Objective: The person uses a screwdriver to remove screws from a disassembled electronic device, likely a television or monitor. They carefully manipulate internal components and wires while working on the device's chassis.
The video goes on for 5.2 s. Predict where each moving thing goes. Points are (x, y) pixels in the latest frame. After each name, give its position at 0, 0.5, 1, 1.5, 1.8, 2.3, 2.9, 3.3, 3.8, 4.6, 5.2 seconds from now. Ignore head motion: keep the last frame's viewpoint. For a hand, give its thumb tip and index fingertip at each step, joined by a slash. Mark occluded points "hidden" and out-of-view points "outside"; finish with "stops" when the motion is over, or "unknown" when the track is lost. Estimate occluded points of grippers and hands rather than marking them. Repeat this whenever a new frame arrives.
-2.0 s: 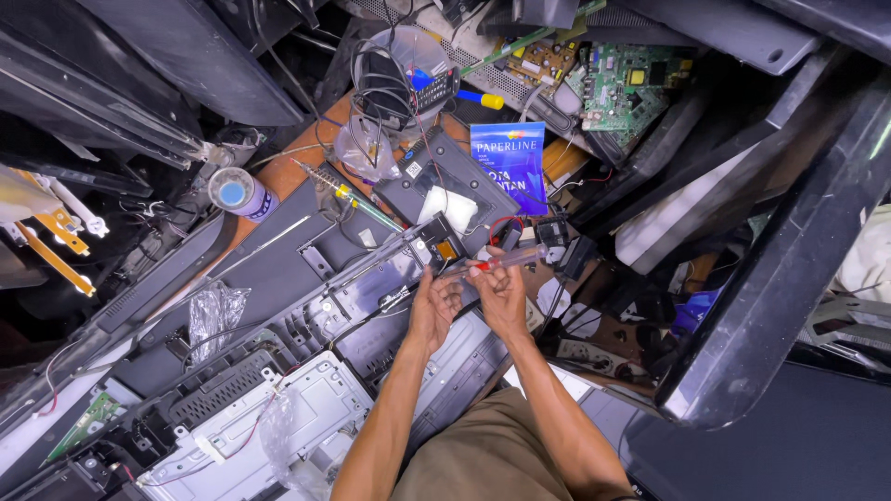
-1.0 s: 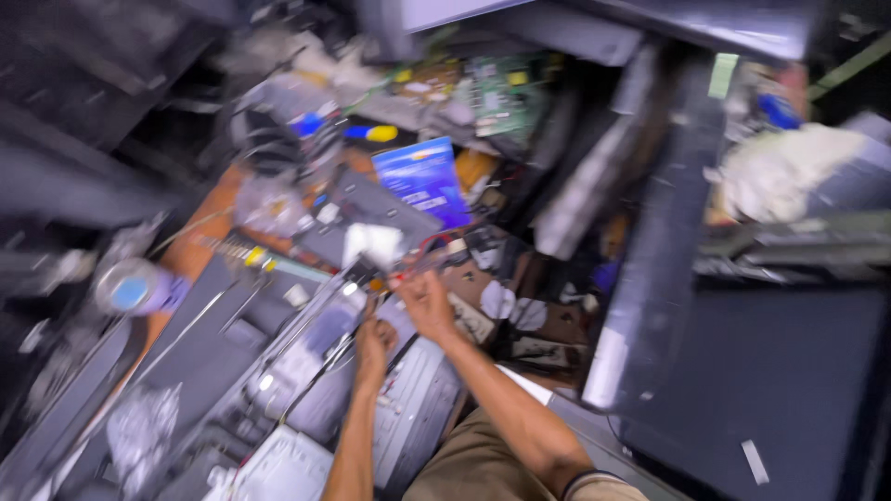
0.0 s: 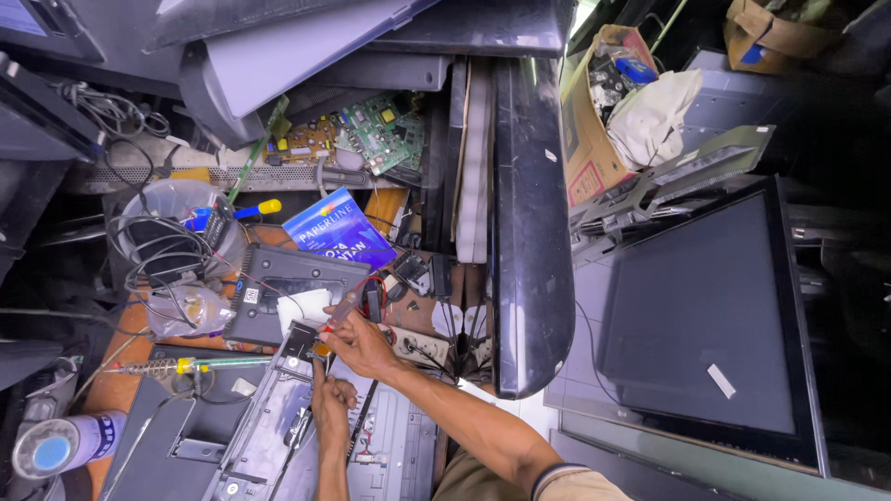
screwdriver with clear handle and red collar: (337, 316) (341, 311) (334, 317) (325, 327) (320, 336) (314, 360) (308, 349) (313, 359) (306, 361) (307, 357) (300, 356)
left hand: (329, 382)/(314, 361) (335, 385)/(324, 363) (329, 385)/(319, 362) (330, 387)/(320, 363) (329, 386)/(318, 362) (329, 386)/(318, 361) (330, 388)/(319, 362) (325, 361)/(304, 352) (324, 364)/(301, 349) (359, 379)/(333, 360) (363, 380)/(331, 363)
right hand: (325, 338)/(325, 312) (325, 335)/(331, 308) (320, 339)/(320, 312) (315, 347)/(312, 324) (311, 352)/(309, 335) (307, 366)/(295, 356) (295, 365)/(302, 354) (312, 359)/(311, 358) (308, 369)/(292, 357) (308, 360)/(297, 345) (309, 355)/(291, 340)

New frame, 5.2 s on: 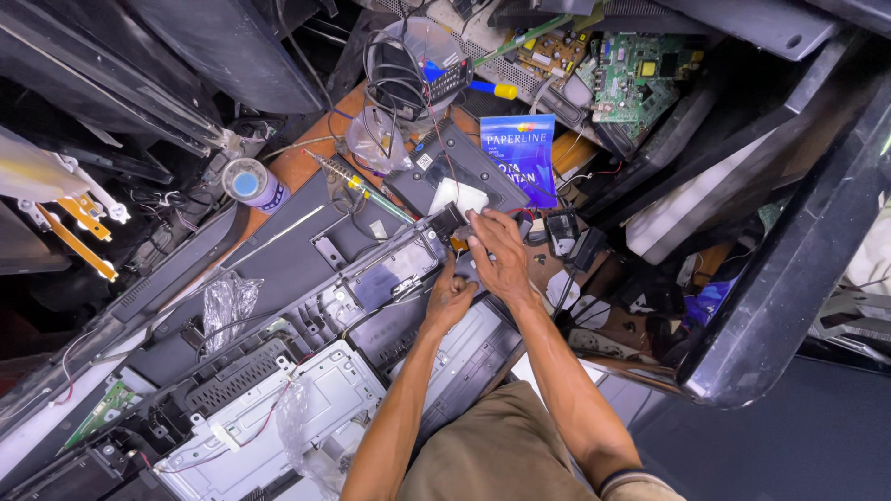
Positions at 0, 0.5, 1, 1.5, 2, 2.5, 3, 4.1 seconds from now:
left hand: (473, 288)/(453, 258) (473, 286)/(454, 256) (471, 262)/(457, 256) (476, 274)/(459, 252) (474, 294)/(485, 282) (468, 282)/(473, 255) (467, 284)/(471, 250) (471, 284)/(470, 275)
right hand: (472, 237)/(471, 215) (472, 238)/(472, 214) (467, 239)/(466, 216) (472, 233)/(471, 209) (454, 246)/(459, 222) (474, 233)/(466, 211) (473, 234)/(466, 213) (466, 248)/(466, 231)

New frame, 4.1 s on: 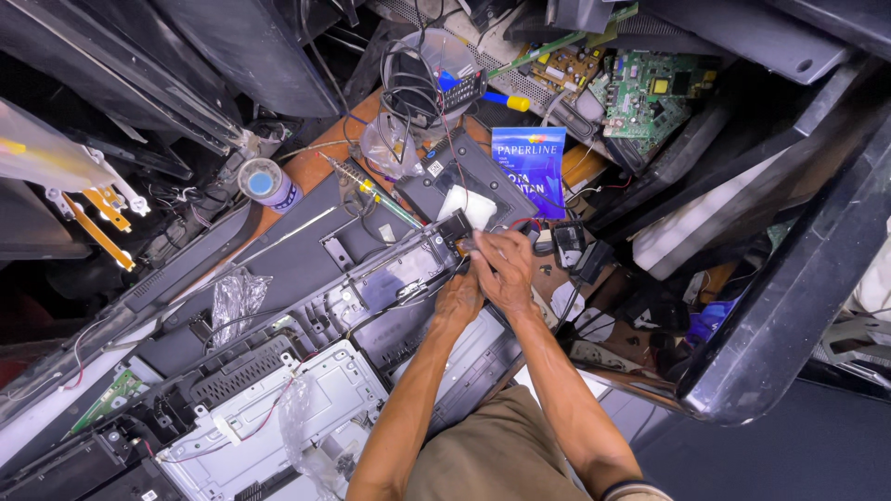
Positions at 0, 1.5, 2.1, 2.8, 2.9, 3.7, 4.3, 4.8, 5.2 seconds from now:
screwdriver with clear handle and red collar: (469, 244) (465, 244) (464, 245) (466, 244) (467, 245) (475, 242) (483, 246) (494, 270) (496, 267)
left hand: (477, 290)/(476, 281) (480, 288)/(476, 278) (478, 287)/(475, 281) (481, 287)/(476, 284) (483, 288)/(477, 285) (475, 291)/(482, 276) (442, 289)/(460, 277) (445, 273)/(447, 270) (447, 278)/(451, 270)
right hand: (473, 253)/(474, 237) (466, 252)/(470, 234) (467, 254)/(471, 234) (464, 253)/(473, 233) (465, 251)/(476, 230) (468, 248)/(484, 221) (481, 249)/(507, 222) (502, 271)/(541, 242) (507, 268)/(546, 241)

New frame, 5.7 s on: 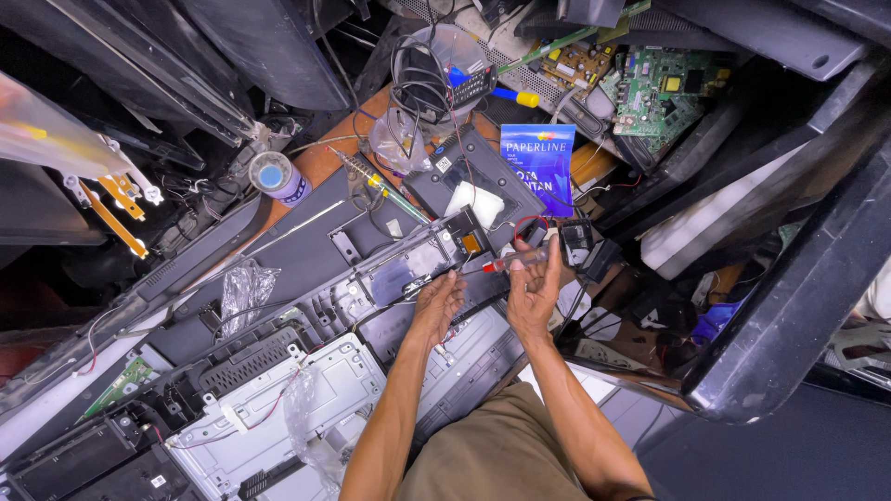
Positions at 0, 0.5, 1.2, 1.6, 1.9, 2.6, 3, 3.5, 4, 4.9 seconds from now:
screwdriver with clear handle and red collar: (504, 262) (507, 263) (515, 250) (510, 251) (509, 250) (504, 259) (505, 251) (492, 236) (493, 238) (483, 238)
left hand: (453, 273)/(460, 275) (453, 263)/(460, 269) (470, 275)/(459, 260) (482, 292)/(463, 259) (478, 292)/(464, 259) (457, 263)/(466, 257) (449, 260)/(466, 270) (461, 269)/(465, 267) (463, 276)/(460, 260) (473, 282)/(464, 260)
right hand: (517, 264)/(559, 239) (515, 270)/(558, 245) (523, 259)/(565, 237) (518, 258)/(554, 234) (510, 259)/(542, 235) (513, 264)/(546, 239) (515, 256)/(550, 233) (491, 247)/(516, 222) (492, 245)/(516, 221) (475, 244)/(486, 220)

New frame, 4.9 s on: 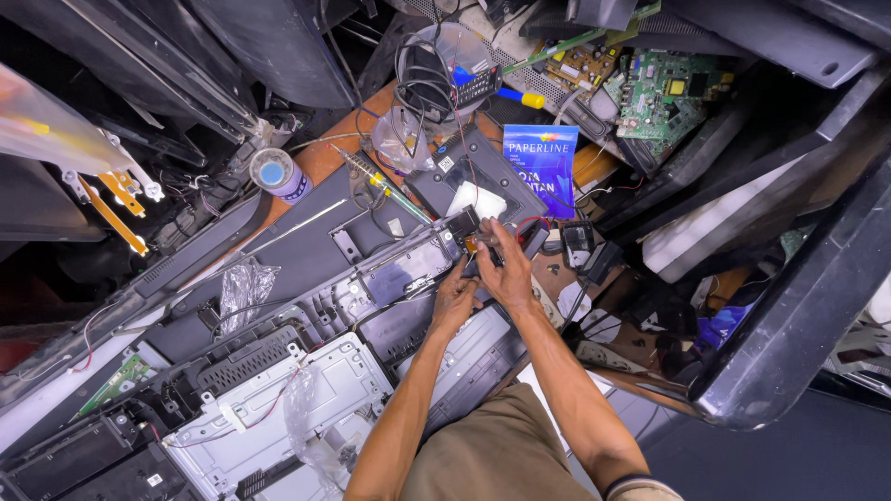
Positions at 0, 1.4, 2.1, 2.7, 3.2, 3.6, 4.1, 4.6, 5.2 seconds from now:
screwdriver with clear handle and red collar: (487, 238) (484, 240) (488, 241) (486, 243) (490, 243) (503, 243) (493, 249) (487, 258) (505, 273)
right hand: (479, 244)/(490, 220) (480, 247)/(486, 223) (482, 247)/(498, 219) (485, 250)/(496, 222) (487, 252)/(507, 222) (509, 241)/(554, 215) (492, 261)/(487, 232) (485, 272)/(483, 238) (510, 252)/(531, 222)

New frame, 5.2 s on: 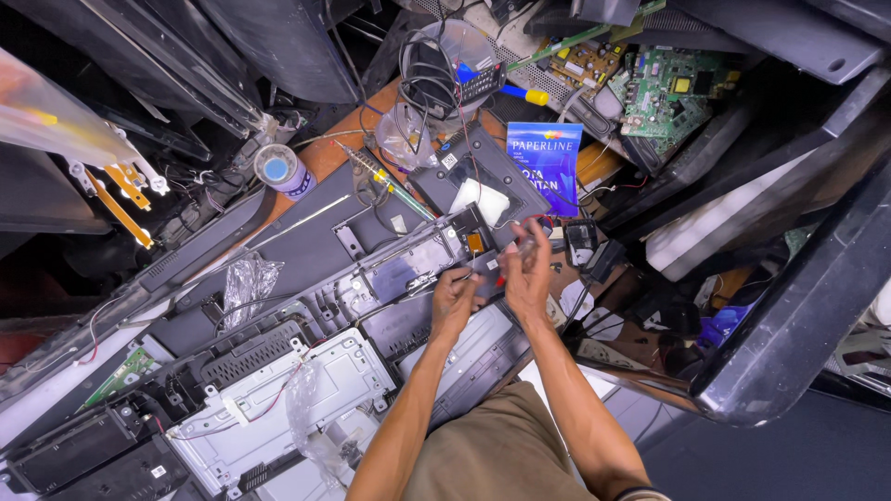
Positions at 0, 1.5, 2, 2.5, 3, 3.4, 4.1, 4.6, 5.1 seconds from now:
screwdriver with clear handle and red collar: (507, 270) (513, 278) (521, 283) (519, 274) (508, 246) (502, 247) stops
right hand: (512, 249)/(533, 219) (507, 275)/(505, 261) (490, 277)/(491, 268) (489, 266)/(489, 258) (480, 237)/(478, 248) (479, 246)/(478, 242) (479, 248)/(478, 242) (474, 249)/(479, 246) (475, 246)/(485, 250)

